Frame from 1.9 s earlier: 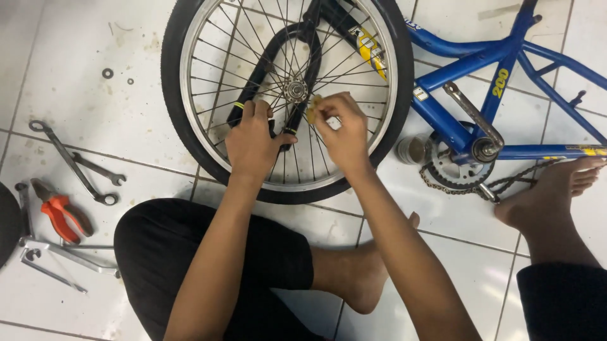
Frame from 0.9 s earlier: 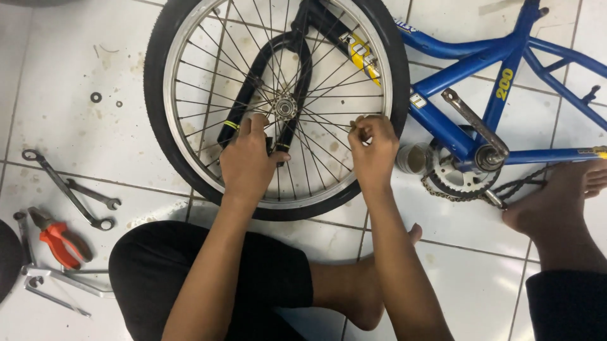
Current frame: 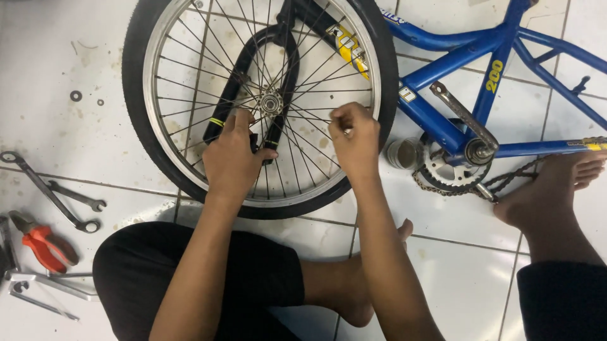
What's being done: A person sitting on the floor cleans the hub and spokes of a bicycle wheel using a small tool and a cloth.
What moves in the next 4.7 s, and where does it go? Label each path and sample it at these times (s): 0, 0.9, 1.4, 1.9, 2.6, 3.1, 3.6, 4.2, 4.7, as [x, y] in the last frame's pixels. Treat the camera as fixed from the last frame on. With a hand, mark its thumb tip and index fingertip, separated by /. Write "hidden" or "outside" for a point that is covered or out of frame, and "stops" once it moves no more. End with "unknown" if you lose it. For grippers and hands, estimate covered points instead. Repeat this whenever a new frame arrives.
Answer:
small yellow-brown cleaning cloth: [337, 119] [292, 109] [301, 117] [339, 158] [336, 152] [303, 124] [312, 110] [336, 88] [324, 83]
small black tool: [254, 141] [253, 141] [254, 140] [254, 141] [256, 141] [255, 140] [247, 127] stops
left hand: [276, 158]/[251, 124] [276, 157]/[251, 126] [276, 156]/[251, 125] [276, 156]/[249, 126] [275, 157]/[250, 127] [273, 158]/[248, 125] [276, 134]/[247, 112] [277, 141]/[247, 118] [276, 139]/[248, 118]
right hand: [334, 121]/[335, 116] [294, 111]/[292, 112] [302, 114]/[301, 117] [339, 155]/[336, 156] [333, 150]/[332, 150] [306, 124]/[303, 128] [314, 108]/[316, 106] [339, 91]/[341, 90] [326, 91]/[325, 87]

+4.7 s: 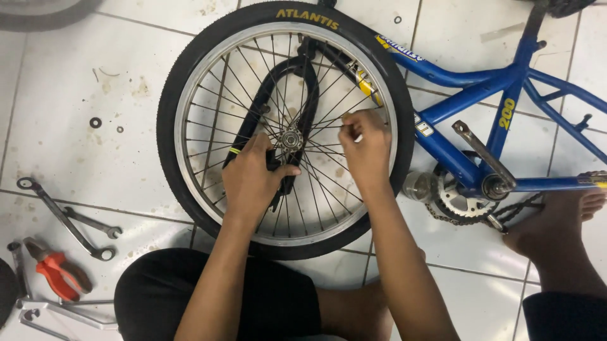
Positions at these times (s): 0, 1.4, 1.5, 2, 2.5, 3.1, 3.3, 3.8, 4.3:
bicycle wheel with black tire: [287, 133] [281, 134] [284, 137] [286, 147] stops
small yellow-brown cleaning cloth: [346, 119] [357, 189] [357, 193] [350, 193] [356, 195] [300, 173] [320, 174] [336, 175] [330, 172]
small black tool: [272, 160] [259, 153] [264, 153] [274, 159] [270, 165] stops
left hand: [299, 173]/[272, 153] [261, 166]/[252, 136] [266, 168]/[260, 137] [275, 172]/[270, 149] [294, 189]/[269, 155] [292, 189]/[270, 160] stops
right hand: [347, 127]/[347, 124] [353, 197]/[352, 183] [352, 201]/[351, 188] [351, 201]/[348, 193] [348, 204]/[346, 192] [305, 171]/[301, 168] [323, 172]/[322, 172] [335, 170]/[336, 169] [329, 168]/[328, 165]

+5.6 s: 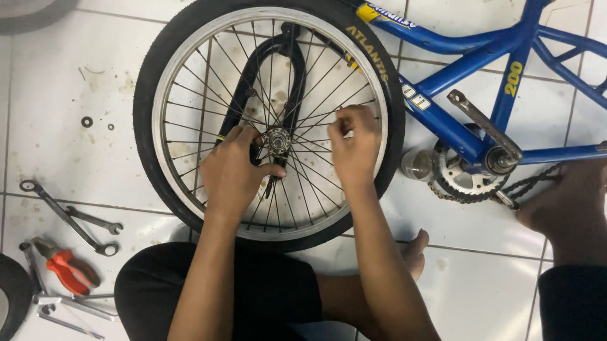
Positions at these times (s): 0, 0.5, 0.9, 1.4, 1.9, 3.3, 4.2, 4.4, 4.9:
bicycle wheel with black tire: [271, 128] [270, 126] [267, 127] [268, 127] [265, 128] [264, 132] stops
small yellow-brown cleaning cloth: [340, 119] [367, 116] [316, 128] [353, 94] [287, 114] [307, 52] [295, 87] [298, 79] [290, 98]
right hand: [339, 119]/[340, 116] [369, 115]/[370, 114] [313, 127]/[312, 124] [357, 90]/[358, 90] [293, 117]/[292, 111] [310, 46]/[306, 44] [295, 92]/[290, 90] [300, 77]/[296, 74] [299, 95]/[294, 86]

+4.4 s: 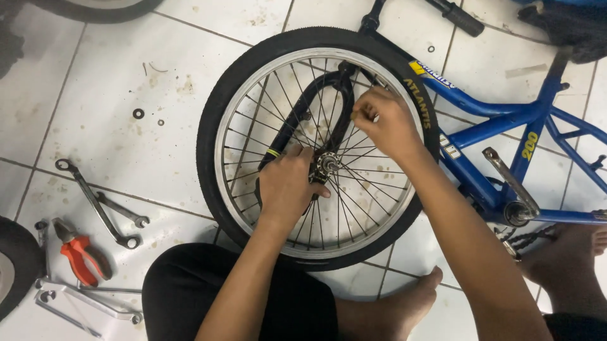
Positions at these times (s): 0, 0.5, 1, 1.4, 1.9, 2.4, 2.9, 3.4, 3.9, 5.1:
small yellow-brown cleaning cloth: [356, 114] [354, 129] [345, 159] [333, 150] [346, 163] [321, 179] [332, 183] [342, 183] [370, 214] hidden
small black tool: [313, 171] [313, 172] [313, 172] [314, 171] [313, 172] [306, 177] [301, 176] [303, 179] [326, 226] outside
left hand: [326, 197]/[308, 167] [326, 197]/[308, 164] [325, 197]/[308, 166] [325, 197]/[308, 167] [325, 196]/[307, 161] [307, 198]/[303, 158] [304, 194]/[306, 159] [306, 191]/[303, 157] [336, 233]/[334, 216] outside
right hand: [357, 112]/[356, 109] [361, 128]/[361, 120] [343, 157]/[341, 157] [341, 151]/[339, 148] [356, 167]/[356, 161] [329, 184]/[324, 183] [340, 184]/[336, 186] [353, 183]/[352, 183] [358, 213]/[358, 210] outside/[440, 335]

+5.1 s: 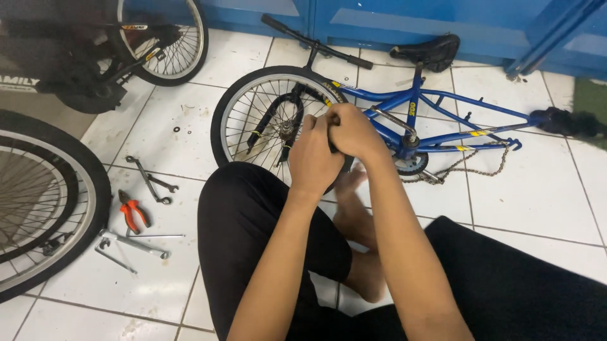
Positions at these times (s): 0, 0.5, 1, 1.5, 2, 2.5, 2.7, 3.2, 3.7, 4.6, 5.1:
small yellow-brown cleaning cloth: hidden hidden [372, 129] [369, 145] [370, 146] [370, 145] [371, 141] stops
small black tool: [333, 135] [317, 140] [354, 131] [359, 148] [363, 151] [359, 149] [359, 148] [357, 146] [357, 145] stops
left hand: [338, 147]/[331, 128] [323, 146]/[321, 123] [355, 137]/[360, 123] [363, 153]/[362, 144] [368, 154]/[361, 146] [366, 154]/[360, 142] [365, 153]/[359, 142] [363, 152]/[360, 138] [361, 152]/[360, 137] stops
right hand: [333, 129]/[322, 126] [320, 131]/[301, 128] [378, 126]/[374, 119] [375, 146]/[373, 139] [370, 148]/[368, 143] [372, 147]/[369, 145] [377, 140]/[372, 138] stops

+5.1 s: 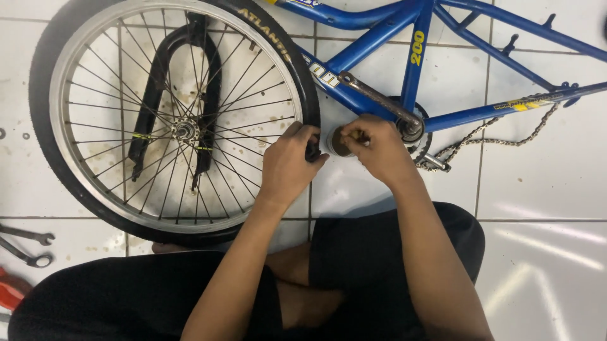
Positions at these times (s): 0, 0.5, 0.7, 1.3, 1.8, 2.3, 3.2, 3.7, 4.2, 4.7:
bicycle wheel with black tire: [177, 117] [177, 117] [177, 117] [177, 117] [178, 118] [179, 116] [178, 120] [170, 132] [177, 133] [172, 136]
small yellow-brown cleaning cloth: [346, 139] [345, 144] [341, 136] [284, 83] [277, 67] [298, 105] [292, 84] hidden hidden hidden
small black tool: [312, 150] [308, 156] [287, 160] [266, 143] [252, 130] [252, 130] [250, 132] [231, 148] [183, 172] [179, 165]
left hand: [323, 159]/[319, 134] [320, 164]/[316, 137] [300, 169]/[295, 134] [256, 147]/[248, 103] [266, 143]/[239, 99] [266, 142]/[240, 99] [266, 141]/[239, 99] [245, 154]/[233, 121] [191, 181]/[165, 141] [194, 165]/[165, 129]
right hand: [344, 141]/[340, 132] [348, 144]/[337, 134] [338, 141]/[334, 124] [287, 89]/[282, 81] [278, 68]/[277, 69] [299, 111]/[297, 111] [294, 87]/[288, 87] [304, 142]/[297, 135] stops

